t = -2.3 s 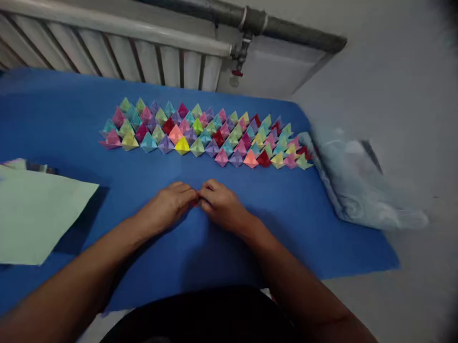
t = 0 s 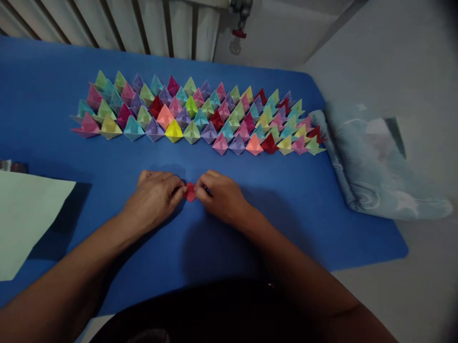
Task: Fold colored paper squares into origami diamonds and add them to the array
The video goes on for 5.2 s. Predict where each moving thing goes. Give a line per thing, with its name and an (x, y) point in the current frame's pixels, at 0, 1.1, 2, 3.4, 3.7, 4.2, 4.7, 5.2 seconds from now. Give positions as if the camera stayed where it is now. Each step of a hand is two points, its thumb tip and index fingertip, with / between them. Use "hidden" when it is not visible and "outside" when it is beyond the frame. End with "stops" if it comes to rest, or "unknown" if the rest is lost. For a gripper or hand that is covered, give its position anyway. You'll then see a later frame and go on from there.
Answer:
left hand: (185, 186)/(181, 194) (186, 185)/(179, 189) (178, 197)/(191, 187) (172, 202)/(186, 191) (170, 203)/(185, 191) (173, 200)/(187, 191) (189, 187)/(186, 193) (185, 194)/(187, 189)
right hand: (197, 185)/(199, 194) (196, 183)/(199, 187) (192, 184)/(188, 183) (190, 191)/(192, 187) (192, 190)/(197, 187) (190, 190)/(198, 186) (199, 174)/(206, 179) (200, 172)/(208, 176)

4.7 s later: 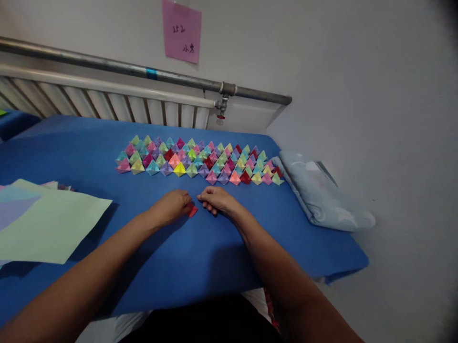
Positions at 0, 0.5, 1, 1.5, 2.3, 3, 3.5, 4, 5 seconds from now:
red origami paper piece: (193, 211) (191, 212) (190, 191) (192, 191) (191, 197) (190, 202) stops
left hand: (190, 206)/(187, 211) (187, 210)/(188, 207) (192, 192)/(184, 189) (192, 192)/(186, 189) (187, 196)/(189, 198) (189, 205)/(190, 205) (187, 199)/(186, 205) (187, 198)/(184, 205) (188, 199)/(190, 199)
right hand: (197, 197)/(202, 199) (198, 195)/(204, 197) (187, 196)/(192, 196) (189, 195)/(196, 197) (193, 199)/(192, 199) (193, 204)/(191, 205) (195, 198)/(195, 203) stops

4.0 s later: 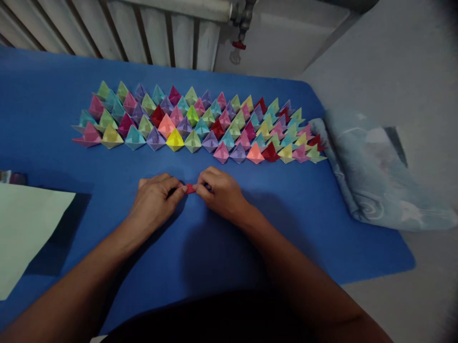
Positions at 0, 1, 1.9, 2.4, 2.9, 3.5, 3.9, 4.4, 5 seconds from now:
red origami paper piece: (190, 189) (191, 189) (191, 191) (185, 192) (183, 192) (183, 192) (182, 194) (184, 194) (194, 200)
left hand: (185, 187)/(182, 195) (186, 187)/(189, 185) (194, 210)/(188, 187) (182, 210)/(185, 192) (178, 208)/(185, 199) (179, 207)/(184, 201) (178, 205)/(183, 197) (176, 205)/(184, 198) (176, 200)/(178, 193)
right hand: (197, 183)/(200, 191) (195, 185)/(197, 188) (196, 187)/(195, 187) (189, 191)/(189, 189) (189, 190)/(189, 191) (188, 190)/(189, 190) (187, 190)/(190, 189) (193, 193)/(191, 190) (208, 185)/(211, 179)

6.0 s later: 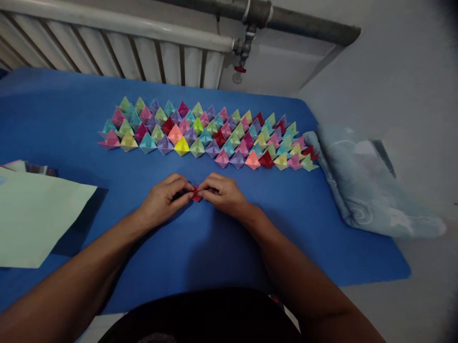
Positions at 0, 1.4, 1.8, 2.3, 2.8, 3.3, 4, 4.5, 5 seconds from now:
red origami paper piece: (196, 194) (190, 184) (186, 185) (194, 195) (192, 198) (186, 187) (189, 195) (190, 194) (195, 196)
left hand: (192, 193)/(194, 193) (186, 182)/(184, 174) (183, 182)/(184, 176) (190, 192)/(196, 187) (187, 192)/(192, 195) (183, 182)/(184, 178) (187, 187)/(187, 179) (188, 190)/(189, 190) (192, 190)/(193, 187)
right hand: (199, 192)/(197, 195) (201, 187)/(200, 193) (194, 195)/(196, 194) (197, 191)/(193, 192) (195, 192)/(194, 195) (191, 189)/(196, 185) (200, 190)/(197, 187) (191, 194)/(194, 185) (195, 191)/(195, 196)

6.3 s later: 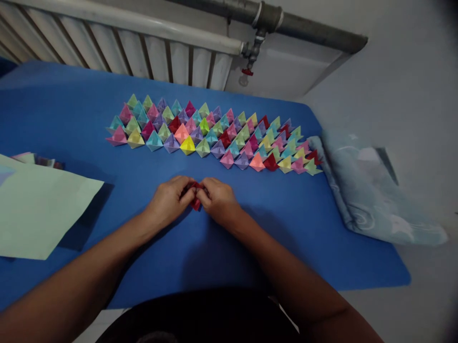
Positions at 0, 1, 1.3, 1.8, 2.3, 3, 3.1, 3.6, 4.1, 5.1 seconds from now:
left hand: (194, 189)/(197, 188) (194, 191)/(191, 193) (180, 189)/(186, 192) (186, 199)/(200, 195) (189, 199)/(197, 199) (190, 199)/(198, 200) (190, 200)/(198, 199) (185, 199)/(195, 198) (188, 200)/(199, 200) (164, 182)/(172, 179)
right hand: (198, 188)/(198, 195) (203, 191)/(204, 192) (217, 192)/(207, 194) (212, 200)/(199, 198) (213, 200)/(200, 200) (214, 200)/(202, 196) (213, 199)/(200, 196) (216, 198)/(202, 197) (214, 202)/(198, 202) (235, 210)/(227, 213)

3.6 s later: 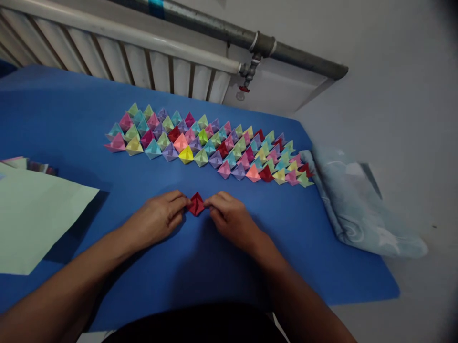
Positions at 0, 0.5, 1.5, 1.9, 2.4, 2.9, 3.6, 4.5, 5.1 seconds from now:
red origami paper piece: (196, 204) (196, 205) (195, 208) (195, 208) (195, 208) (197, 194) (209, 168) stops
left hand: (182, 209)/(192, 208) (184, 210)/(195, 210) (161, 191)/(170, 188) (163, 189)/(170, 188) (167, 184)/(174, 183) (170, 182)/(178, 181) (173, 181)/(179, 182) stops
right hand: (213, 208)/(199, 207) (210, 212)/(195, 212) (231, 221)/(224, 224) (220, 232)/(210, 234) (204, 225)/(201, 224) (201, 203)/(197, 205) (211, 172)/(208, 175) (208, 186)/(203, 186) (204, 183)/(201, 176)

